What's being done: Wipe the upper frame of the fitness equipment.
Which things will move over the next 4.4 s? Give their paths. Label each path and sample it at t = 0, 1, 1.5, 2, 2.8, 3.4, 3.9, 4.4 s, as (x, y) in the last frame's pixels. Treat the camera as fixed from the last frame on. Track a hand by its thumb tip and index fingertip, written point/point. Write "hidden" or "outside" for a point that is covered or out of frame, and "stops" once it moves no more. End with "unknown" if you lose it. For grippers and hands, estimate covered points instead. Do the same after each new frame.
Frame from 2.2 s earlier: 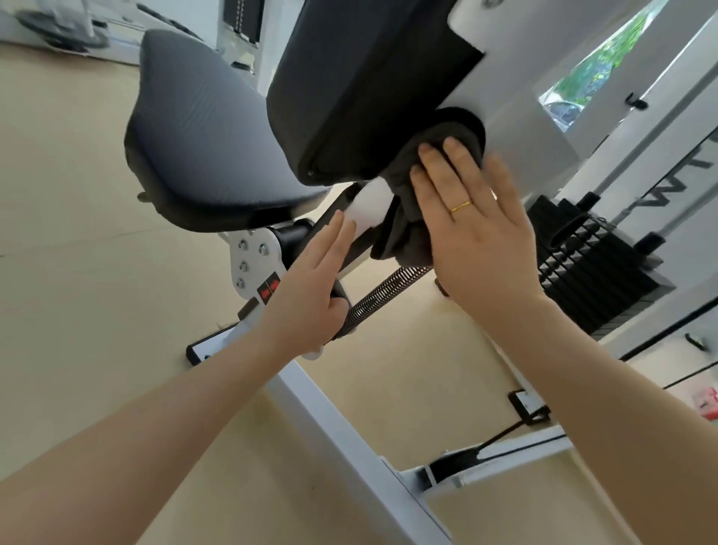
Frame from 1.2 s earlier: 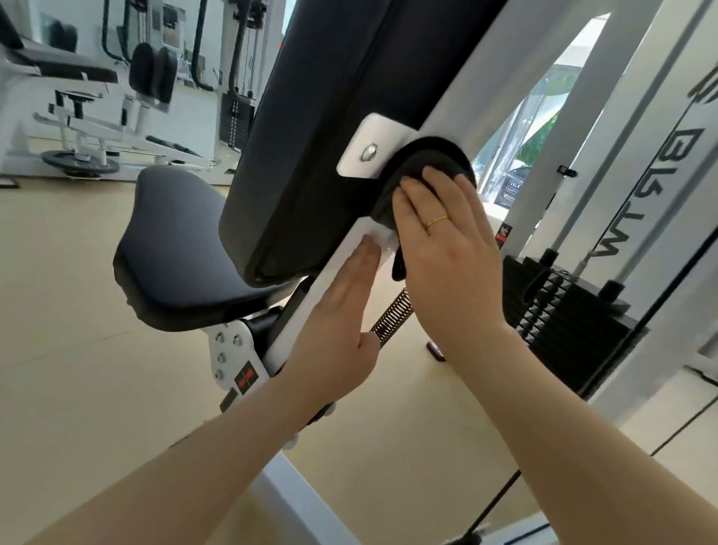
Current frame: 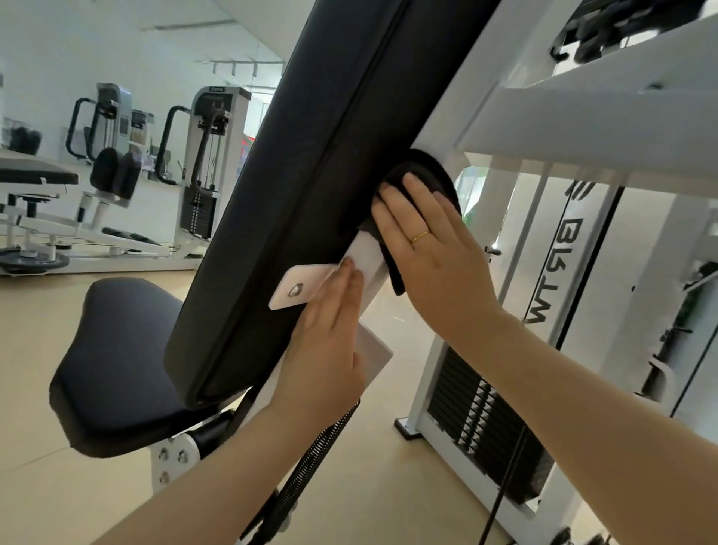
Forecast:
dark gray cleaning cloth: (409, 197) (512, 110) (575, 124) (597, 135) outside outside outside (542, 134)
left hand: (352, 338)/(360, 263) (422, 245)/(465, 137) (486, 208)/(520, 109) (483, 224)/(552, 122) (648, 258)/outside outside (714, 249)/outside (402, 221)/(432, 133)
right hand: (398, 232)/(382, 193) (509, 130)/(523, 77) (571, 131)/(585, 80) (587, 144)/(614, 83) outside outside outside (510, 154)/(557, 80)

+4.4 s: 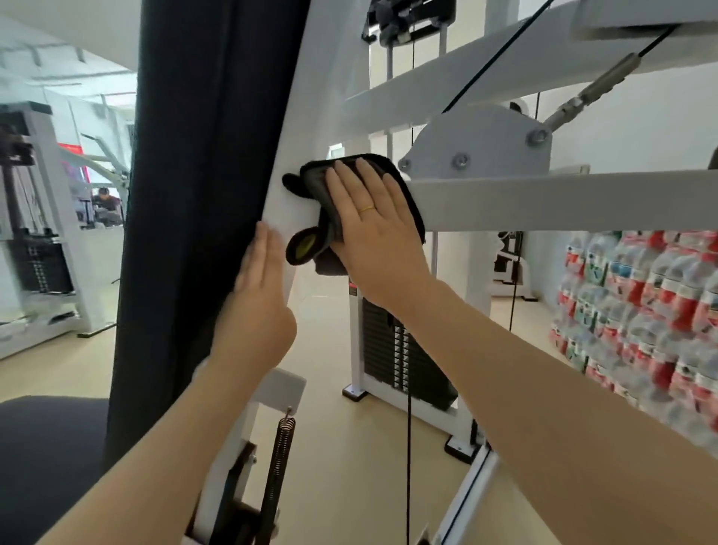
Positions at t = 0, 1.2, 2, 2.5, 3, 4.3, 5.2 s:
dark gray cleaning cloth: (348, 208) (408, 213) (403, 216) (388, 301) (267, 279) (273, 383) (265, 350)
left hand: (273, 294)/(270, 224) (288, 302)/(276, 221) (343, 289)/(358, 210) (277, 357)/(269, 278) (244, 351)/(234, 273) (244, 415)/(256, 344) (214, 394)/(230, 330)
right hand: (333, 225)/(344, 171) (406, 245)/(391, 191) (388, 264)/(383, 200) (387, 334)/(403, 275) (240, 277)/(290, 231) (278, 386)/(279, 373) (250, 383)/(277, 330)

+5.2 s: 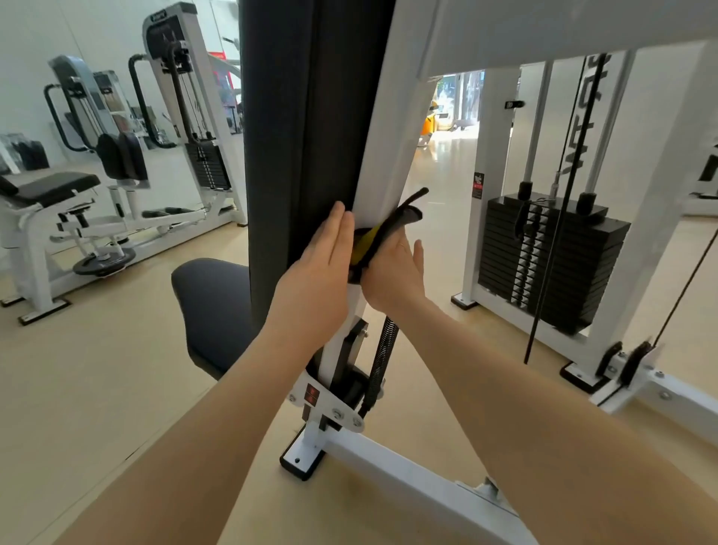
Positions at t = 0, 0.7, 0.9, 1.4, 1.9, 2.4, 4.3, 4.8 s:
dark gray cleaning cloth: (379, 234) (517, 357) outside hidden hidden hidden hidden hidden
left hand: (331, 264)/(346, 203) (481, 352)/(507, 307) (656, 453)/(714, 402) outside unknown
right hand: (364, 264)/(392, 215) (517, 346)/(512, 316) outside unknown

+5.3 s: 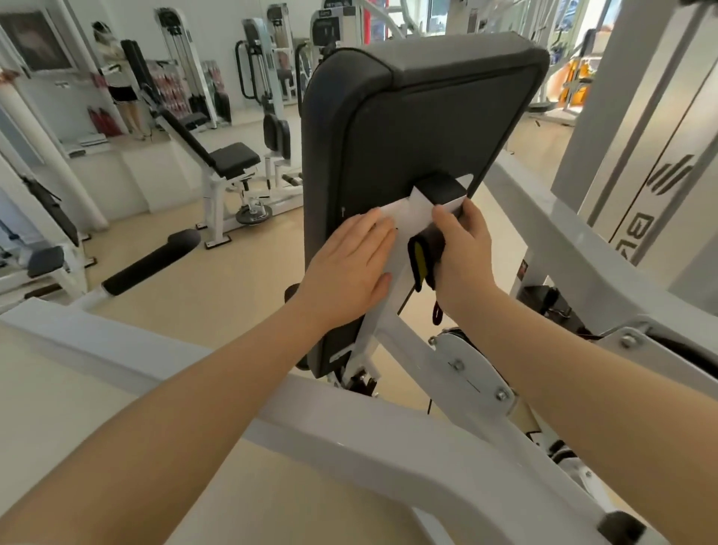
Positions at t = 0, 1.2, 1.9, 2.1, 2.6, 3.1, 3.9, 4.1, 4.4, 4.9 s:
dark gray cleaning cloth: (426, 256) (410, 260) (400, 281) (423, 219) (422, 239) (427, 232) (407, 262) (433, 209) (402, 271) (411, 313)
left hand: (387, 267)/(383, 233) (363, 244)/(386, 220) (362, 245)/(387, 211) (358, 245)/(391, 206) (357, 245)/(388, 205) (351, 250)/(389, 207) (354, 269)/(382, 232) (347, 263)/(379, 224) (347, 262)/(378, 230) (344, 263)/(368, 243)
right hand: (432, 217)/(454, 200) (386, 239)/(427, 223) (379, 259)/(415, 249) (400, 213)/(443, 186) (396, 228)/(448, 194) (397, 233)/(449, 204) (386, 248)/(425, 235) (408, 201)/(451, 174) (382, 261)/(422, 245) (402, 300)/(405, 297)

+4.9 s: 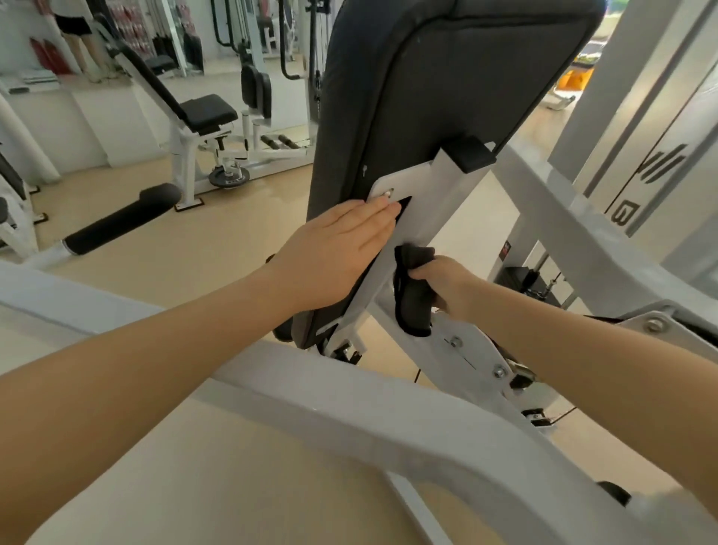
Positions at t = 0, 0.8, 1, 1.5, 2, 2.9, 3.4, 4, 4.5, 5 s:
dark gray cleaning cloth: (414, 289) (302, 401) (223, 381) (200, 387) (35, 467) (69, 483) (51, 466) (80, 372) (97, 356) (137, 367)
left hand: (360, 232)/(383, 212) (184, 368)/(187, 301) (190, 363)/(191, 296) (170, 381)/(189, 308) (33, 402)/(51, 417) (21, 455)/(81, 463) (44, 481)/(41, 463) outside/(8, 309) outside/(1, 284) (53, 325)/(52, 303)
right hand: (407, 275)/(407, 272) (258, 392)/(299, 337) (217, 398)/(224, 333) (200, 383)/(212, 370) (54, 500)/(76, 456) (91, 443)/(80, 453) (86, 424)/(98, 402) (73, 376)/(83, 370) (111, 351)/(92, 334) (148, 354)/(131, 343)

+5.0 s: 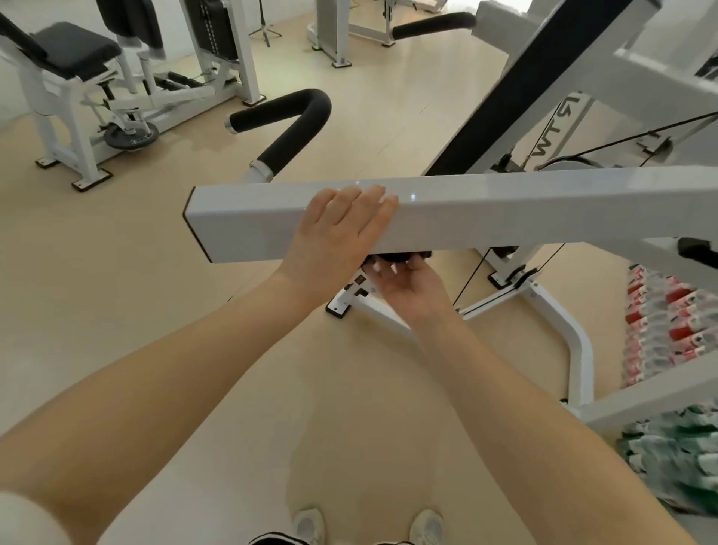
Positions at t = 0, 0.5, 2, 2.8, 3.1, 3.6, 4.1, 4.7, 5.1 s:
dark gray cleaning cloth: (398, 257) (411, 257) (563, 248) (668, 251) (707, 252) outside outside outside (624, 244)
left hand: (361, 223)/(382, 192) (390, 228)/(408, 191) (520, 224)/(569, 187) (631, 212)/(658, 175) (645, 209)/(683, 180) outside outside outside (587, 244)/(610, 190)
right hand: (398, 246)/(389, 238) (414, 250)/(403, 241) (554, 247)/(561, 236) (583, 234)/(577, 222) (717, 248)/outside outside outside outside (620, 238)/(630, 233)

